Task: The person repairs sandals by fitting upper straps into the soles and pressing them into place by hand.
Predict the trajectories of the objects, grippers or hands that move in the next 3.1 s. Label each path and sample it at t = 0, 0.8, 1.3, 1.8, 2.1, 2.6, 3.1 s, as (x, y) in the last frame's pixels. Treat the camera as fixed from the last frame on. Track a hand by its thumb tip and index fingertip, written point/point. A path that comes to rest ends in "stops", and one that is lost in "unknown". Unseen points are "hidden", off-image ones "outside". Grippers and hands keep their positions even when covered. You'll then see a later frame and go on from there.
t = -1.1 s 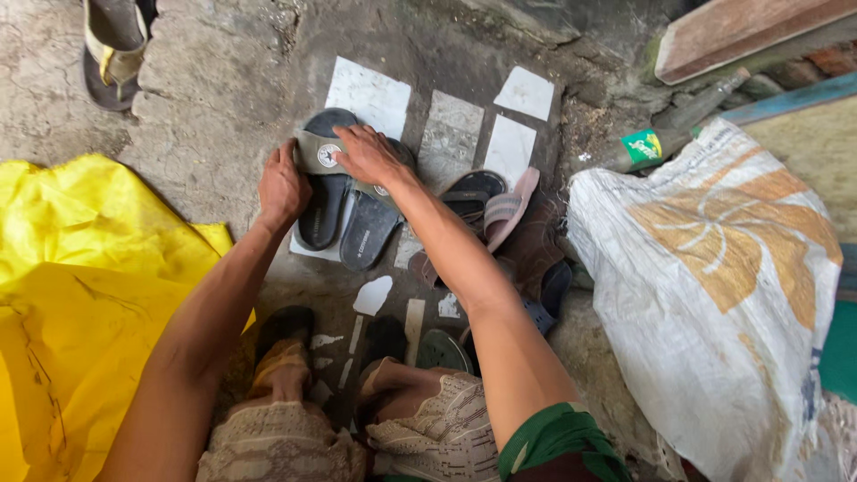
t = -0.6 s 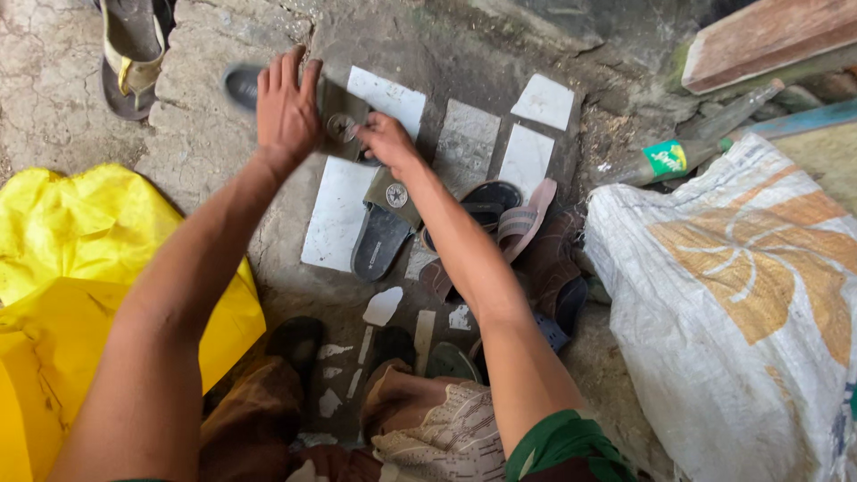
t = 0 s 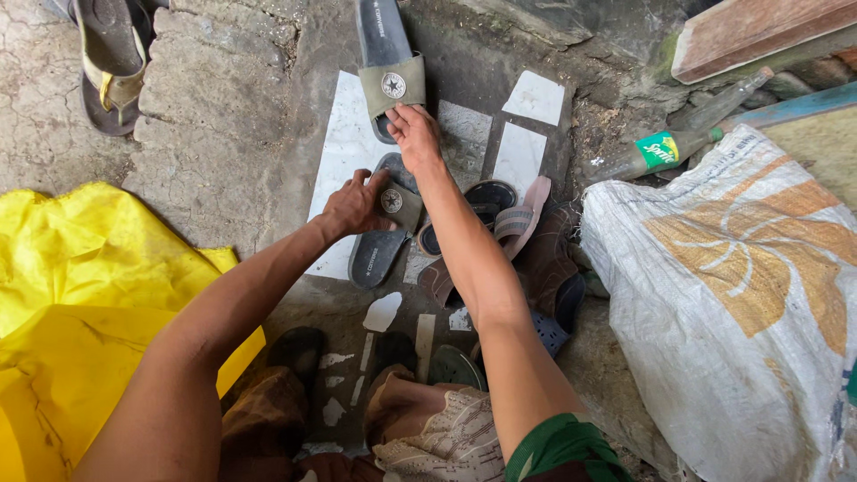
olive-strap slide sandal with star logo: (387, 63) (406, 55) (400, 55) (329, 82) (275, 64) (247, 58) (227, 56)
left hand: (392, 229)/(380, 171) (366, 213)/(365, 180) (362, 218)/(361, 183) (321, 152)/(301, 140) (295, 131)/(269, 112) (281, 132)/(257, 105) (337, 169)/(332, 159)
right hand: (401, 106)/(399, 104) (399, 98)/(397, 95) (409, 90)/(412, 43) (322, 96)/(335, 89) (270, 76)/(279, 70) (254, 92)/(256, 73) (337, 110)/(333, 99)

